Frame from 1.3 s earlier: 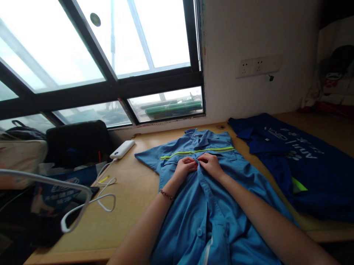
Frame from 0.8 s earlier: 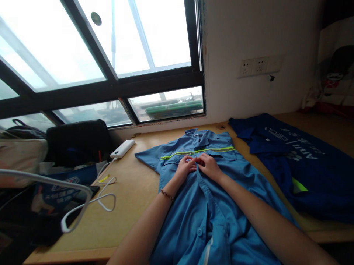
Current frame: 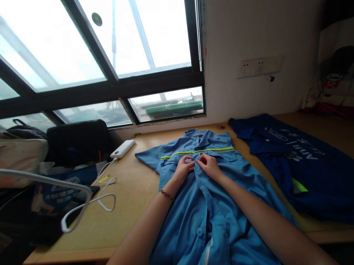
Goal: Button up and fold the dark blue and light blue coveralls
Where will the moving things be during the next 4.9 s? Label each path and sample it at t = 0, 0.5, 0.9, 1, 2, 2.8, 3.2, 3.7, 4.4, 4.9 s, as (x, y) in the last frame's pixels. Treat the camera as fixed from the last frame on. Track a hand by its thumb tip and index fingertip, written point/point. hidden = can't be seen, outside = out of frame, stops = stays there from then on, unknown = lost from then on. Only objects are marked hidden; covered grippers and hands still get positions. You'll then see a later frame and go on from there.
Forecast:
light blue coverall shirt with reflective stripe: (206, 193) (206, 193) (205, 193) (205, 193) (202, 187) (204, 184) (203, 184) (204, 184) (204, 184) (202, 187)
left hand: (196, 163)/(192, 159) (197, 163)/(194, 159) (197, 165)/(194, 159) (197, 165)/(194, 159) (195, 154)/(193, 150) (197, 154)/(195, 155) (201, 160)/(198, 163) (210, 170)/(209, 166) (201, 158)/(200, 159) (196, 156)/(194, 160)
right hand: (198, 161)/(199, 163) (198, 164)/(200, 166) (197, 164)/(199, 167) (197, 163)/(199, 167) (196, 170)/(196, 167) (201, 165)/(201, 158) (204, 162)/(200, 158) (203, 159)/(200, 155) (204, 160)/(200, 160) (197, 169)/(196, 176)

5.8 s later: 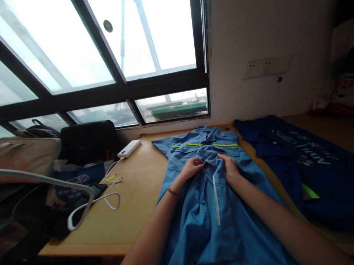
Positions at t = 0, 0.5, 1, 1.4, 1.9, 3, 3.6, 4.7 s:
left hand: (206, 165)/(204, 166) (207, 184)/(205, 179) (204, 168)/(202, 166) (203, 167)/(201, 166) (202, 165)/(200, 164) (202, 168)/(200, 167) (207, 166)/(204, 167) (204, 167)/(201, 165)
right hand: (218, 155)/(221, 155) (213, 160)/(214, 154) (204, 166)/(205, 156) (207, 164)/(209, 157) (209, 159)/(208, 155) (206, 166)/(202, 160) (208, 168)/(206, 165) (205, 166)/(206, 169)

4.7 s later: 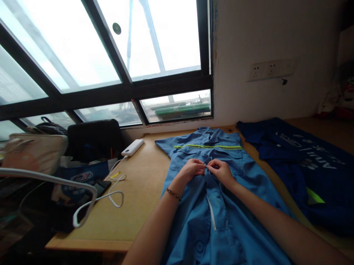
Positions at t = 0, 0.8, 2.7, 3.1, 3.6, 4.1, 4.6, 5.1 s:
left hand: (207, 167)/(204, 165) (208, 165)/(205, 166) (207, 165)/(205, 162) (209, 166)/(205, 164) (207, 167)/(211, 164) (205, 166)/(208, 165) (203, 158)/(205, 157) (206, 152)/(208, 151)
right hand: (208, 166)/(209, 169) (208, 166)/(207, 169) (210, 164)/(209, 164) (210, 164)/(208, 163) (212, 165)/(208, 166) (211, 166)/(208, 168) (203, 185)/(201, 173) (214, 176)/(215, 165)

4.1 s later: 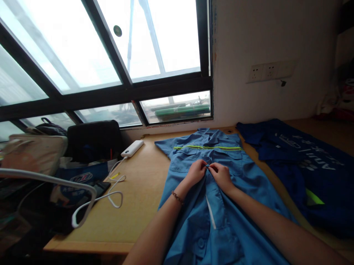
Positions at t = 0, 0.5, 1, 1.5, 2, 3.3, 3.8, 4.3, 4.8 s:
left hand: (205, 167)/(207, 167) (202, 159)/(204, 158) (206, 153)/(207, 152) (207, 177)/(208, 176) (209, 193)/(206, 186) (209, 186)/(207, 182) (208, 189)/(206, 183) (209, 186)/(204, 181) (209, 180)/(204, 177)
right hand: (210, 168)/(208, 169) (202, 186)/(201, 174) (213, 177)/(214, 166) (219, 168)/(215, 166) (218, 173)/(214, 170) (208, 184)/(210, 181) (208, 184)/(210, 184) (208, 180)/(207, 182) (207, 185)/(208, 184)

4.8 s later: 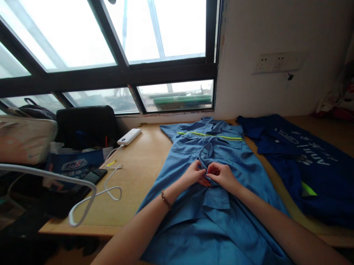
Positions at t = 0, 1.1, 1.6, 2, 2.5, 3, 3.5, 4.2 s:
light blue coverall shirt with reflective stripe: (210, 184) (211, 183) (212, 182) (212, 182) (210, 181) (210, 179) (210, 171) (214, 169)
left hand: (210, 170)/(205, 167) (209, 170)/(205, 165) (211, 171)/(210, 163) (211, 176)/(212, 162) (204, 168)/(205, 166) (199, 163)/(202, 161) (208, 154)/(210, 153) (223, 192)/(219, 186)
right hand: (207, 175)/(208, 174) (207, 172)/(213, 179) (211, 170)/(216, 174) (209, 168)/(215, 175) (210, 164)/(211, 173) (213, 175)/(211, 172) unknown

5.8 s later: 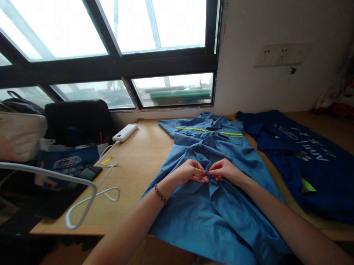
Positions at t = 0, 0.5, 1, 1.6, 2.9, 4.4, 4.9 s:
light blue coverall shirt with reflective stripe: (209, 172) (207, 171) (208, 170) (206, 169) (208, 170) (209, 187) hidden
left hand: (207, 174)/(204, 172) (206, 176)/(203, 171) (211, 170)/(205, 171) (204, 173)/(202, 170) (212, 177)/(208, 171) (53, 261)/(70, 233) unknown

